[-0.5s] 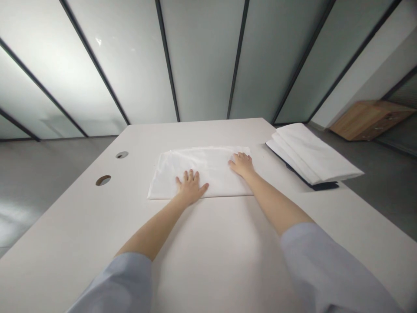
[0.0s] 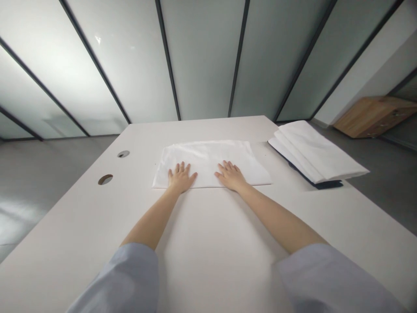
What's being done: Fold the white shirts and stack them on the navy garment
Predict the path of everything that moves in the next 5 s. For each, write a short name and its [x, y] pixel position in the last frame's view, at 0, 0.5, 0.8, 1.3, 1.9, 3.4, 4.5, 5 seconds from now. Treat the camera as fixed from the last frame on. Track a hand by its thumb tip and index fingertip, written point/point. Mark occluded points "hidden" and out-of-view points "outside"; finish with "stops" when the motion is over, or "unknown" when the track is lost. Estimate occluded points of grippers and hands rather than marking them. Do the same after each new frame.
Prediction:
white shirt: [210, 165] [210, 166] [209, 167] [210, 167] [207, 172] [212, 186] [214, 190] [211, 191]
left hand: [195, 174]/[189, 166] [181, 176]/[172, 167] [180, 177]/[176, 167] [181, 176]/[179, 168] [207, 187]/[198, 190] [185, 175]/[182, 170] [192, 172]/[182, 161] [181, 171]/[184, 164]
right hand: [217, 174]/[219, 166] [241, 172]/[244, 165] [238, 175]/[237, 165] [226, 185]/[221, 177] [234, 173]/[232, 169] [236, 174]/[235, 169] [239, 172]/[236, 162] [240, 176]/[233, 165]

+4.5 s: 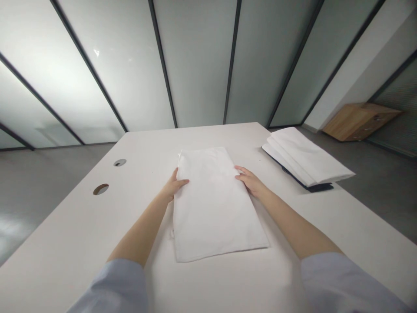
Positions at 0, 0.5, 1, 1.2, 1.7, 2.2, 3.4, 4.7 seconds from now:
white shirt: [212, 197] [209, 197] [209, 197] [209, 195] [209, 186] [207, 133] [206, 175] [205, 177]
left hand: [190, 179]/[179, 167] [179, 178]/[181, 171] [188, 187]/[187, 173] [188, 185]/[188, 173] [182, 169]/[181, 167] [175, 149]/[177, 142] [181, 189]/[185, 179] [176, 181]/[177, 166]
right hand: [236, 178]/[232, 168] [237, 181]/[229, 170] [237, 184]/[230, 173] [237, 184]/[229, 173] [239, 167]/[236, 163] [240, 145]/[235, 139] [232, 188]/[227, 178] [230, 174]/[230, 166]

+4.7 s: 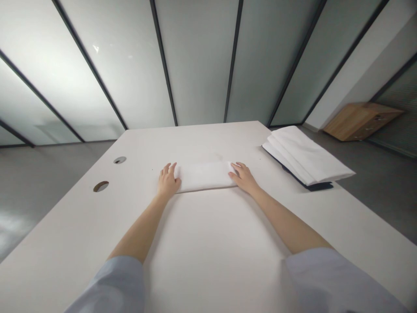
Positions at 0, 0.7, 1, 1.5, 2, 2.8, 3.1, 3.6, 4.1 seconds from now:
white shirt: [205, 176] [204, 178] [204, 178] [206, 179] [212, 181] [260, 171] [308, 143] [307, 147] [306, 150]
left hand: [176, 179]/[177, 164] [201, 175]/[195, 167] [201, 174]/[196, 166] [187, 170]/[181, 160] [168, 171]/[163, 164] [170, 171]/[166, 166] stops
right hand: [230, 173]/[230, 165] [206, 173]/[205, 167] [206, 173]/[207, 168] [205, 175]/[212, 171] [216, 176]/[216, 173] [265, 161]/[266, 162] [315, 131]/[317, 136] unknown

